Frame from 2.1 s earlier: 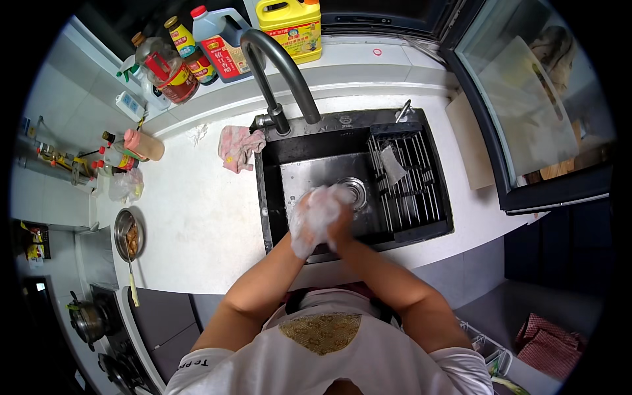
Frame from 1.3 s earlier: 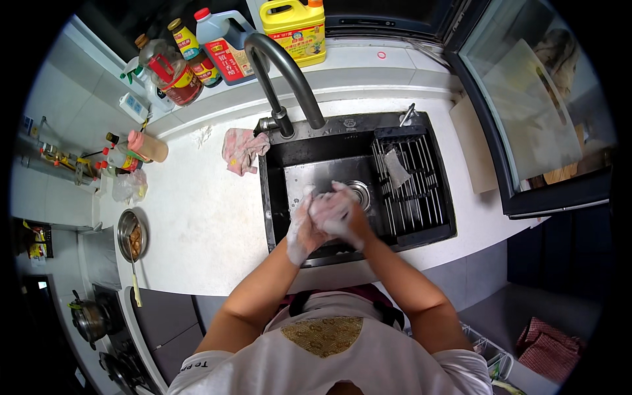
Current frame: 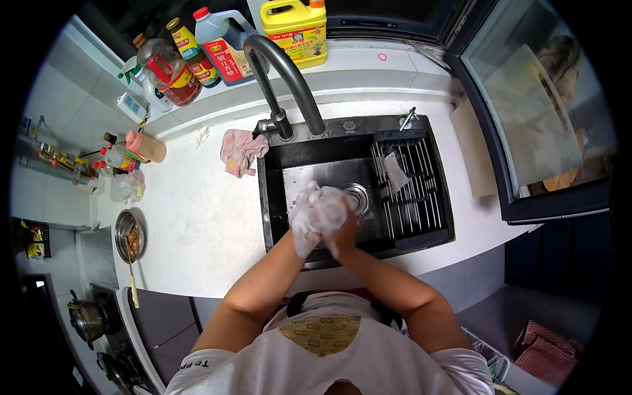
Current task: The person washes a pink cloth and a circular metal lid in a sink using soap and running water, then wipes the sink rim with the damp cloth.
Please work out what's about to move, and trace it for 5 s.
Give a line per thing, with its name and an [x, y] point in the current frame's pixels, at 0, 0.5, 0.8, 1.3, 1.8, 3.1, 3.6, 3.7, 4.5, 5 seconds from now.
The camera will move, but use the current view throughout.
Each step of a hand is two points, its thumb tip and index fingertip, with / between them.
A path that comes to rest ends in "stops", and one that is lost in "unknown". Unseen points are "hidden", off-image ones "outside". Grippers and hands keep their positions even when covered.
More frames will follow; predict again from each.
dark pink cloth: [328, 210] [330, 204] [329, 188] [320, 187] [340, 181] [322, 196] [324, 202] [329, 202] [322, 195] [328, 197]
left hand: [316, 197]/[329, 200] [315, 184]/[307, 186] [261, 135]/[256, 138] [264, 139]/[258, 145] [341, 168]/[348, 169] [319, 186]/[333, 190] [320, 187]/[331, 195] [322, 186]/[333, 196] [314, 187]/[325, 184] [323, 185]/[336, 181]
right hand: [317, 214]/[329, 200] [345, 176]/[343, 183] [321, 170]/[325, 177] [314, 169]/[318, 175] [338, 172]/[343, 173] [322, 195]/[329, 197] [317, 200]/[322, 191] [325, 193]/[332, 184] [332, 193]/[334, 186] [327, 198]/[333, 193]

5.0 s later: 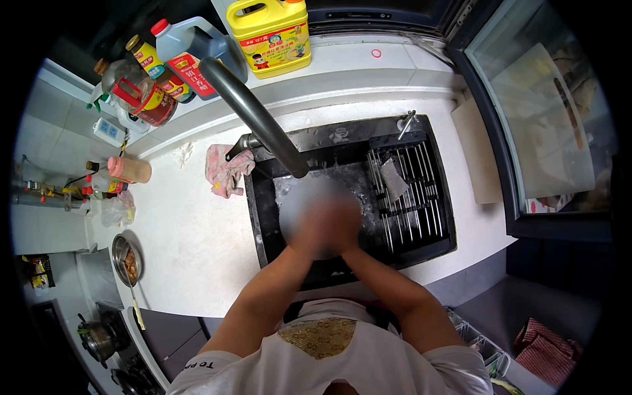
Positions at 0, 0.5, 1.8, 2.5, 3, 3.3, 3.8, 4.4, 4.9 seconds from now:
dark pink cloth: [322, 212] [316, 206] [318, 208] [318, 207] [344, 184] [328, 192] [322, 207] [325, 213] [323, 214]
left hand: [316, 200]/[329, 194] [313, 201]/[320, 201] [318, 199]/[328, 196] [319, 194]/[326, 197] [343, 179]/[341, 182] [333, 184]/[340, 183] [317, 197]/[319, 195] [334, 214]/[335, 206] [321, 210]/[306, 193]
right hand: [321, 214]/[327, 208] [320, 217]/[324, 216] [317, 207]/[322, 208] [324, 201]/[333, 204] [343, 185]/[348, 179] [332, 202]/[330, 192] [319, 206]/[325, 205] [334, 203]/[331, 208] [321, 206]/[320, 199]

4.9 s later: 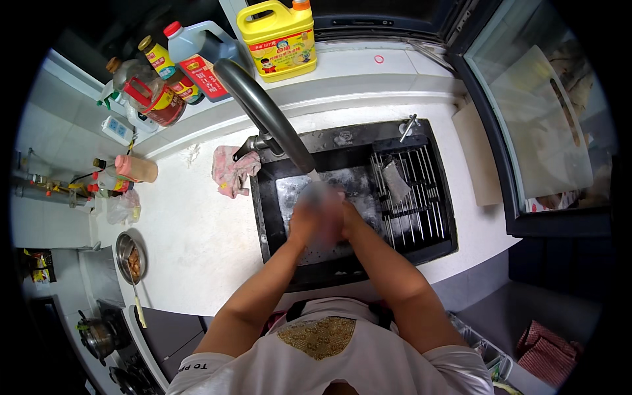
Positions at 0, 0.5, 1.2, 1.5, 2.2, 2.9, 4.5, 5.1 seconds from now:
dark pink cloth: [327, 215] [320, 205] [329, 211] [330, 212] [318, 208] [324, 209] [330, 210] [331, 211]
left hand: [325, 211]/[310, 195] [303, 188]/[308, 180] [317, 194]/[329, 196] [322, 198]/[330, 199] [304, 191]/[319, 198] [299, 204]/[309, 200] [319, 192]/[332, 194] [326, 198]/[332, 199]
right hand: [325, 208]/[324, 201] [329, 221]/[333, 204] [328, 203]/[334, 209] [329, 205]/[334, 209] [318, 218]/[318, 199] [340, 195]/[336, 191] [326, 203]/[330, 197] [332, 202]/[331, 203]

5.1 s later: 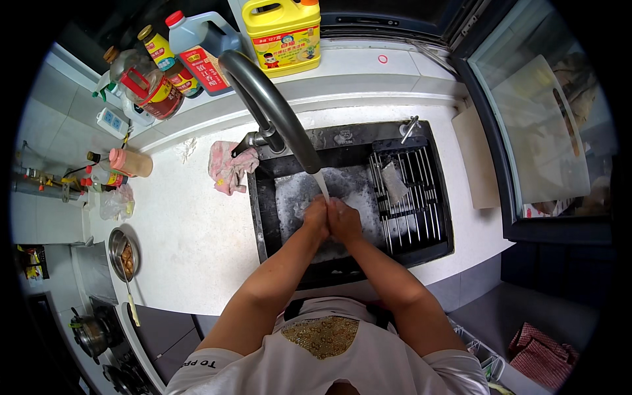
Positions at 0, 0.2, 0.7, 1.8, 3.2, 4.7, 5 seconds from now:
dark pink cloth: [329, 210] [328, 211] [328, 195] [325, 214] [324, 203] [321, 212] [322, 211]
left hand: [324, 197]/[330, 198] [323, 198]/[329, 198] [320, 184]/[329, 176] [309, 195]/[314, 198] [309, 181]/[314, 183] [314, 195]/[321, 194] [322, 198]/[324, 196]
right hand: [331, 202]/[329, 203] [329, 205]/[329, 204] [331, 204]/[338, 198] [328, 200]/[327, 199] [328, 196]/[324, 190] [318, 209]/[326, 204] [325, 201]/[328, 204]

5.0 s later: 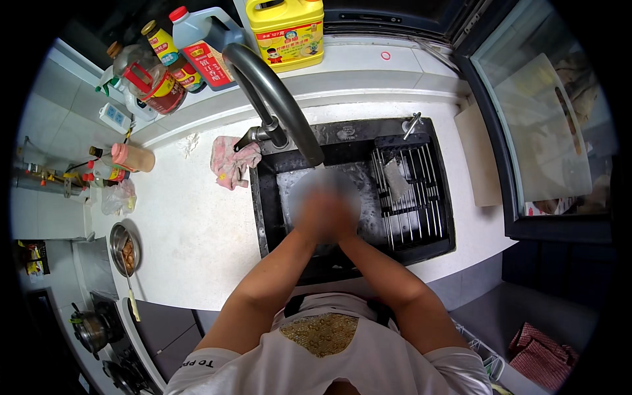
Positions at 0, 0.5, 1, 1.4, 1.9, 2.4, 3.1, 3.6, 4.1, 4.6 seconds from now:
dark pink cloth: [325, 206] [326, 203] [326, 202] [313, 189] [330, 201] [316, 200] [324, 191] [327, 203] [321, 222] [325, 204]
left hand: [324, 193]/[327, 191] [319, 189]/[324, 192] [320, 187]/[331, 187] [320, 194]/[323, 178] [323, 208]/[330, 199] [316, 206]/[323, 198] [311, 181]/[331, 183] [315, 188]/[328, 190] [330, 214]/[329, 208] [320, 192]/[331, 191]
right hand: [328, 196]/[331, 199] [329, 198]/[333, 202] [331, 211]/[326, 203] [335, 206]/[334, 201] [344, 189]/[342, 178] [332, 203]/[330, 193] [325, 198]/[330, 195] [331, 195]/[330, 193] [337, 195]/[329, 196] [329, 200]/[330, 193]

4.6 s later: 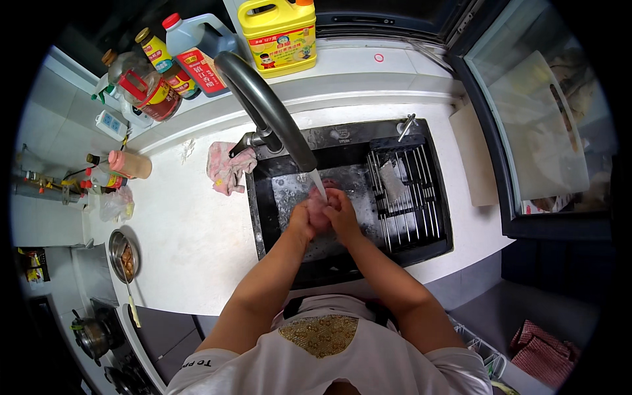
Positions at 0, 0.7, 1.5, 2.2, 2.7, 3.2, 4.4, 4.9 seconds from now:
left hand: [314, 197]/[325, 195] [315, 193]/[316, 191] [323, 213]/[322, 211] [284, 193]/[287, 192] [292, 187]/[297, 189] [295, 187]/[308, 189] [310, 192]/[323, 191] [323, 202]/[328, 202]
right hand: [324, 204]/[324, 197] [323, 195]/[325, 204] [331, 202]/[331, 204] [347, 192]/[349, 193] [352, 187]/[353, 191] [331, 195]/[323, 201] [330, 197]/[332, 192] [326, 198]/[329, 202]

